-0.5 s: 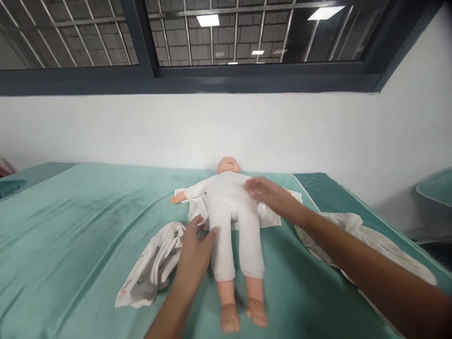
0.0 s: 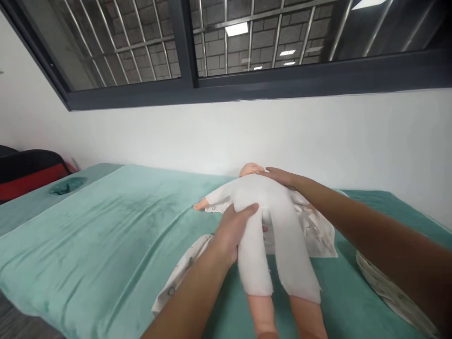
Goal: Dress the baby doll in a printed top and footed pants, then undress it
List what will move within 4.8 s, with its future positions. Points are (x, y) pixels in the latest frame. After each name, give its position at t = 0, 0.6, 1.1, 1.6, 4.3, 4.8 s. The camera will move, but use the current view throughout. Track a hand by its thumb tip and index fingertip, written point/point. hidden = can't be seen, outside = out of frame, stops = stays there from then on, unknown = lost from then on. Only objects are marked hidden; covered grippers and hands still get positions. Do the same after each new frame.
baby doll with white cloth body: (261, 202) (181, 192) (174, 194) (173, 190) stops
white baby top with teal print: (311, 231) (311, 231) (311, 231) (265, 220) hidden hidden
white baby pants with teal print: (182, 271) (182, 271) (182, 271) (208, 284) hidden hidden
left hand: (260, 202)/(257, 203) (165, 197)/(171, 201) (159, 203)/(160, 206) (210, 267)/(210, 266) unknown

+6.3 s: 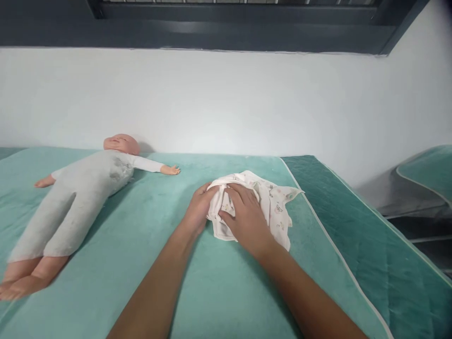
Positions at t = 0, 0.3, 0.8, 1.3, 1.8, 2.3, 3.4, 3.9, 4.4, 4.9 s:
cream baby top with gray print: (226, 207) (227, 214) (221, 202) (212, 197) (211, 200) (212, 207) (180, 281) (207, 260) (214, 259) (218, 239)
cream footed pants with gray print: (275, 207) (275, 203) (292, 177) (254, 211) (264, 209) (328, 228) (352, 245) stops
left hand: (223, 187)/(223, 188) (221, 188)/(228, 193) (189, 177)/(193, 172) (189, 182)/(178, 168) (190, 186)/(179, 173) (193, 209)/(194, 200) unknown
right hand: (222, 211)/(221, 191) (233, 208)/(233, 201) (303, 172)/(294, 170) (251, 203)/(247, 190) (283, 213)/(277, 197) (334, 232)/(330, 212) (305, 214)/(274, 203) (337, 227)/(311, 220) (238, 236)/(233, 212) (230, 213)/(241, 192)

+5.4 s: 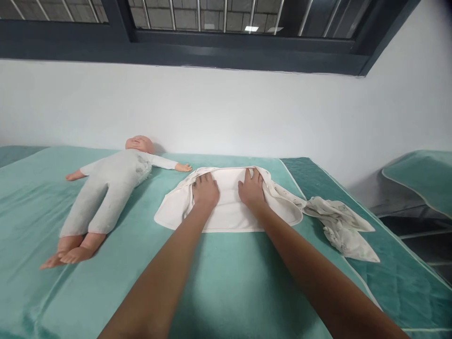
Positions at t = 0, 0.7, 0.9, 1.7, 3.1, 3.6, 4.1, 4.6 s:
cream baby top with gray print: (228, 200) (228, 198) (228, 199) (227, 199) (233, 200) (237, 199) (242, 200) (241, 201)
left hand: (214, 180)/(209, 173) (215, 176)/(209, 171) (215, 177)/(208, 172) (217, 186)/(207, 179) (172, 196)/(168, 195) (189, 194)/(191, 196) (164, 192)/(171, 190) (184, 189)/(184, 182)
right hand: (241, 182)/(247, 169) (239, 178)/(247, 171) (238, 178)/(246, 172) (236, 186)/(232, 181) (200, 190)/(198, 185) (203, 182)/(203, 179) (212, 178)/(212, 178) (211, 181)/(211, 177)

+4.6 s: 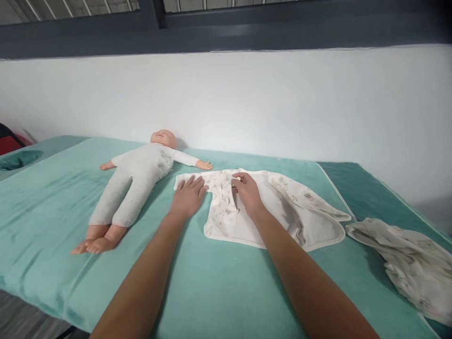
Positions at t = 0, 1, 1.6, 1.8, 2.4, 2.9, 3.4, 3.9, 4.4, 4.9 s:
cream baby top with gray print: (267, 209) (261, 209) (264, 209) (264, 209) (258, 207) (257, 208) (255, 205) stops
left hand: (203, 187)/(204, 180) (214, 214)/(213, 213) (214, 228)/(226, 221) (212, 216)/(215, 216) (191, 209)/(197, 202) (213, 218)/(221, 212) (288, 208)/(281, 197) (294, 190)/(284, 176) (289, 179)/(280, 171) (302, 197)/(300, 189)
right hand: (233, 182)/(233, 178) (235, 173)/(235, 174) (238, 172)/(241, 174) (237, 173)/(236, 172) (222, 189)/(218, 180) (310, 198)/(312, 190) (345, 194)/(343, 185) (347, 193)/(345, 184) (300, 203)/(297, 197) (317, 199)/(312, 197)

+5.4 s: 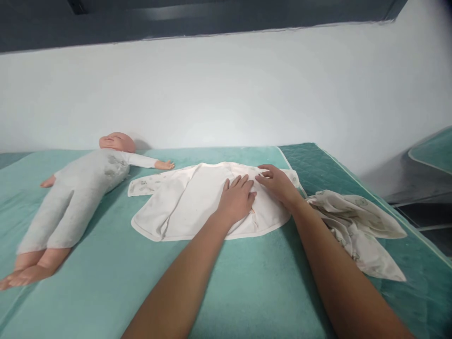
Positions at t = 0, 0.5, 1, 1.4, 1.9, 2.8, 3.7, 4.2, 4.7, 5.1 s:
baby doll with white cloth body: (86, 178) (86, 178) (86, 178) (86, 178) (86, 178) (86, 178) (76, 180) (181, 176) (216, 186) (218, 181)
cream baby top with gray print: (210, 200) (211, 200) (208, 199) (208, 200) (209, 205) (209, 205) (209, 205) (209, 205) (209, 205) (166, 214)
left hand: (254, 192)/(255, 183) (250, 183)/(245, 172) (243, 176)/(239, 166) (240, 178)/(237, 168) (212, 244)/(217, 219) (87, 221)/(91, 198) (53, 180)/(77, 186) (155, 184)/(175, 175) unknown
right hand: (259, 179)/(258, 170) (266, 179)/(259, 172) (243, 192)/(245, 179) (245, 200)/(250, 184) (259, 241)/(252, 222) (190, 210)/(188, 200) unknown

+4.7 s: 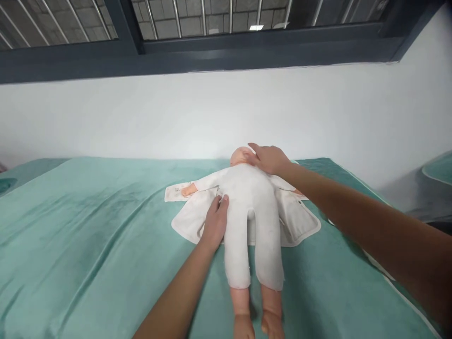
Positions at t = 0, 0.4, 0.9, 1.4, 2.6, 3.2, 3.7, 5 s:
baby doll with white cloth body: (247, 193) (248, 188) (255, 194) (254, 193) (252, 194) (237, 197) (242, 195) (233, 191)
cream baby top with gray print: (286, 218) (202, 217) (222, 215) (219, 216) (221, 213) (280, 222) (277, 219) (268, 206)
right hand: (244, 159)/(247, 150) (205, 191)/(205, 186) (210, 184)/(211, 178) (206, 191)/(218, 188) (273, 177)/(273, 172) (257, 193)/(251, 176) (258, 192)/(255, 180) (302, 168)/(307, 177)

